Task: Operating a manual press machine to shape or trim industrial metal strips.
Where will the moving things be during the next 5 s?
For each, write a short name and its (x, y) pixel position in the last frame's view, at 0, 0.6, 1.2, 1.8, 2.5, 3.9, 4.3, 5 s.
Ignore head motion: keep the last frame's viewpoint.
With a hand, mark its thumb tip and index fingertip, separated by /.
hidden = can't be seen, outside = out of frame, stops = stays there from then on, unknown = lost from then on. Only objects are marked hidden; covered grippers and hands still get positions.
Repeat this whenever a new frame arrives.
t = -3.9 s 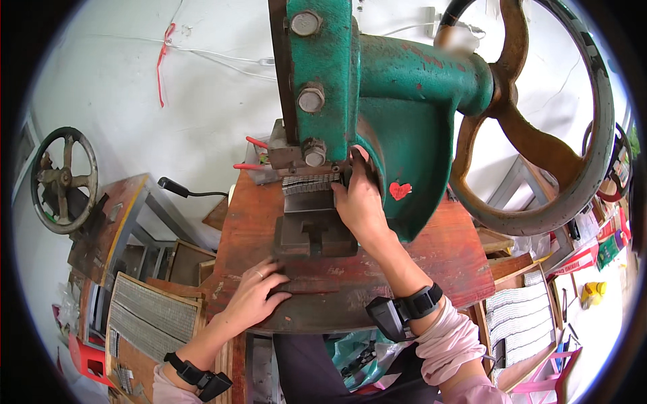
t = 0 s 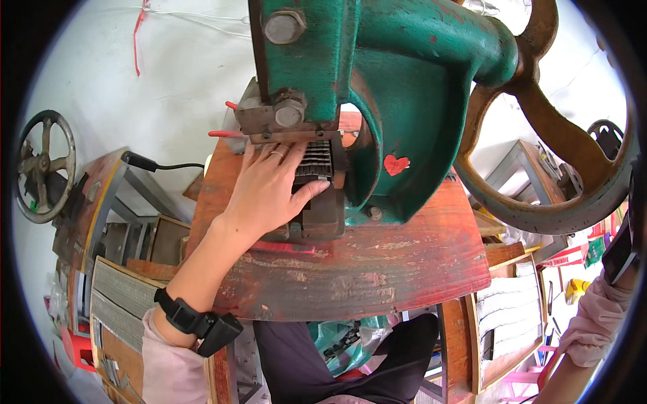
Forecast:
large spoked press handwheel: hidden (533, 88) (538, 131) stops
dark rectangular metal block: (488, 344) (488, 344) (488, 344) (488, 344) (488, 344) (422, 298) (418, 298) (377, 266)
bundle of metal strips: (311, 164) (278, 224) (325, 352) (350, 285) (350, 282) (358, 284) (362, 285) (357, 287)
left hand: (320, 185)/(303, 138) (264, 204)/(282, 191) (313, 332)/(342, 324) (353, 298)/(354, 265) (355, 292)/(347, 263) (364, 295)/(350, 261) (368, 297)/(352, 265) (365, 299)/(348, 271)

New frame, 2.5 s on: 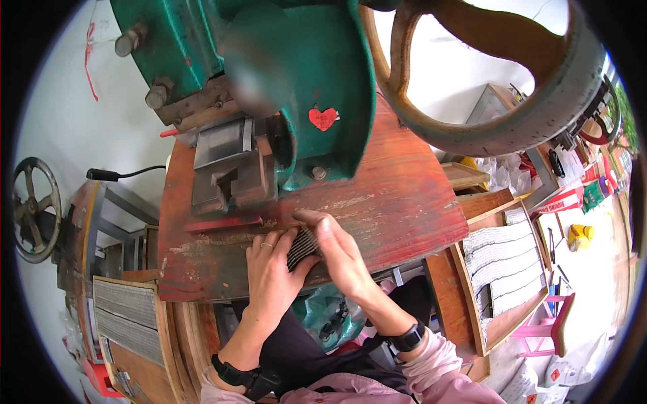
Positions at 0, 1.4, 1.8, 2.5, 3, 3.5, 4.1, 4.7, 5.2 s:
dark rectangular metal block: (485, 300) (362, 256) (351, 256) (303, 226) (321, 235) (318, 227) (357, 233) (508, 279) (506, 288)
bundle of metal strips: (302, 248) (309, 250) (313, 250) (308, 253) (313, 250) (313, 248) (315, 243) (298, 315) (317, 333)
left hand: (311, 259)/(295, 229) (320, 261)/(295, 226) (324, 263)/(296, 230) (321, 264)/(293, 237) (323, 266)/(296, 239) (323, 263)/(295, 237) (320, 257)/(300, 230) (282, 291)/(312, 282) (307, 314)/(331, 313)
right hand: (326, 223)/(306, 213) (355, 264)/(379, 229) (331, 259)/(338, 238) (304, 238)/(310, 217) (318, 244)/(327, 223) (312, 233)/(323, 213) (355, 237)/(370, 219) (506, 288)/(508, 283) (502, 290)/(509, 284)

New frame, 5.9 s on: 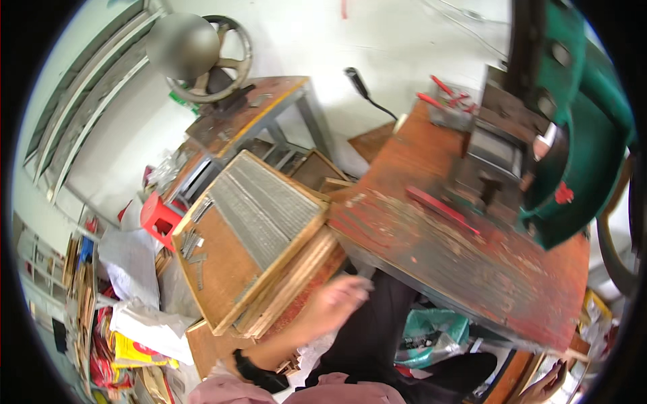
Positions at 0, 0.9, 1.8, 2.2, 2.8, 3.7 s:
bundle of metal strips: (202, 209) (200, 212) (216, 269) (216, 269) (222, 267) (220, 263)
left hand: (357, 294)/(362, 285) (204, 224)/(200, 213) (242, 296)/(239, 283) (234, 310)/(234, 301) (228, 258)/(228, 251) (220, 272)/(220, 259)
right hand: (558, 364)/(562, 361) (541, 277)/(549, 267) (536, 275)/(542, 267) (531, 274)/(537, 269) (536, 279)/(540, 271) (523, 286)/(528, 278)

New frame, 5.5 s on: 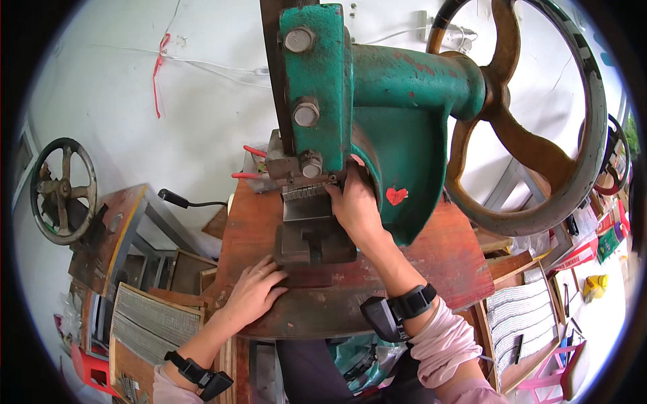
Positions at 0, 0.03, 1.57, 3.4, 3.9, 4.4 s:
large spoked press handwheel: (520, 106) (520, 106) (523, 97) hidden hidden (505, 103)
flat red bar: (295, 281) (295, 281) (308, 198) (283, 307) stops
bundle of metal strips: (306, 191) (307, 190) (317, 190) (331, 197) (316, 232) (313, 330)
left hand: (282, 282)/(282, 266) (283, 291)/(284, 274) (309, 198)/(260, 183) (323, 228)/(314, 194) (315, 220)/(318, 219) (302, 306)/(328, 288)
right hand: (331, 187)/(348, 159) (331, 188)/(348, 159) (570, 61)/(577, 77) unknown

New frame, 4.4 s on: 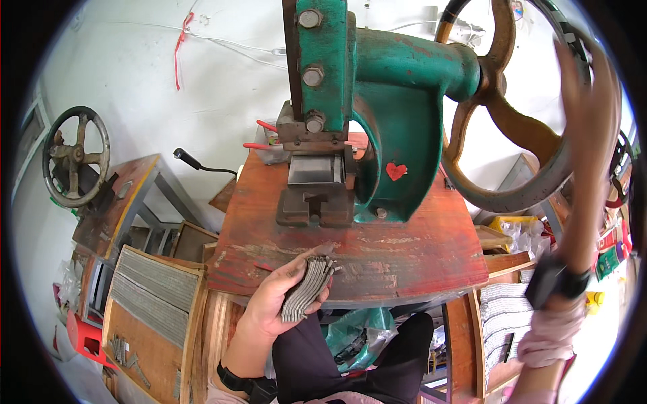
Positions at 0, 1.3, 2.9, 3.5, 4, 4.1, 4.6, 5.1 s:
large spoked press handwheel: (514, 93) (517, 133) stops
bundle of metal strips: (307, 288) (346, 351) (337, 357) (340, 336) (341, 346) (341, 346) (343, 353) (351, 349)
left hand: (299, 261)/(326, 248) (347, 339)/(356, 343) (316, 353)/(343, 347) (322, 313)/(364, 312) (321, 317)/(371, 323) (321, 319)/(371, 325) (321, 330)/(373, 333) (344, 336)/(355, 346)
right hand: (552, 83)/(572, 63) (418, 250)/(430, 236) (425, 250)/(432, 241) stops

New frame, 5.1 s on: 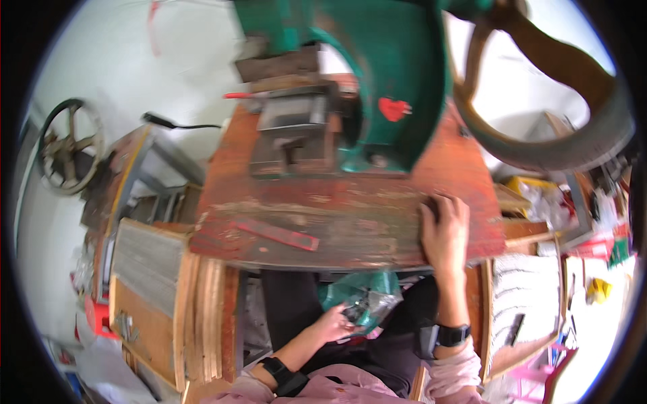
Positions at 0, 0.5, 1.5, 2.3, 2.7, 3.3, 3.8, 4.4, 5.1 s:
bundle of metal strips: hidden hidden (165, 315) (163, 312) (165, 310) (190, 293) (356, 314) (374, 326) (374, 323)
left hand: (345, 300)/(357, 311) (172, 301)/(167, 287) (174, 327)/(148, 312) (170, 322)/(155, 314) (173, 317)/(159, 315) (199, 309)/(181, 279) (344, 323)/(344, 297) (359, 329)/(371, 313) (349, 322)/(372, 314)
right hand: (430, 208)/(437, 198) (450, 209)/(455, 200) (458, 202)/(464, 196) (453, 205)/(457, 199) (452, 209)/(456, 203) (350, 283)/(356, 263) (352, 332)/(368, 295) (367, 345)/(385, 300) (378, 342)/(385, 298)

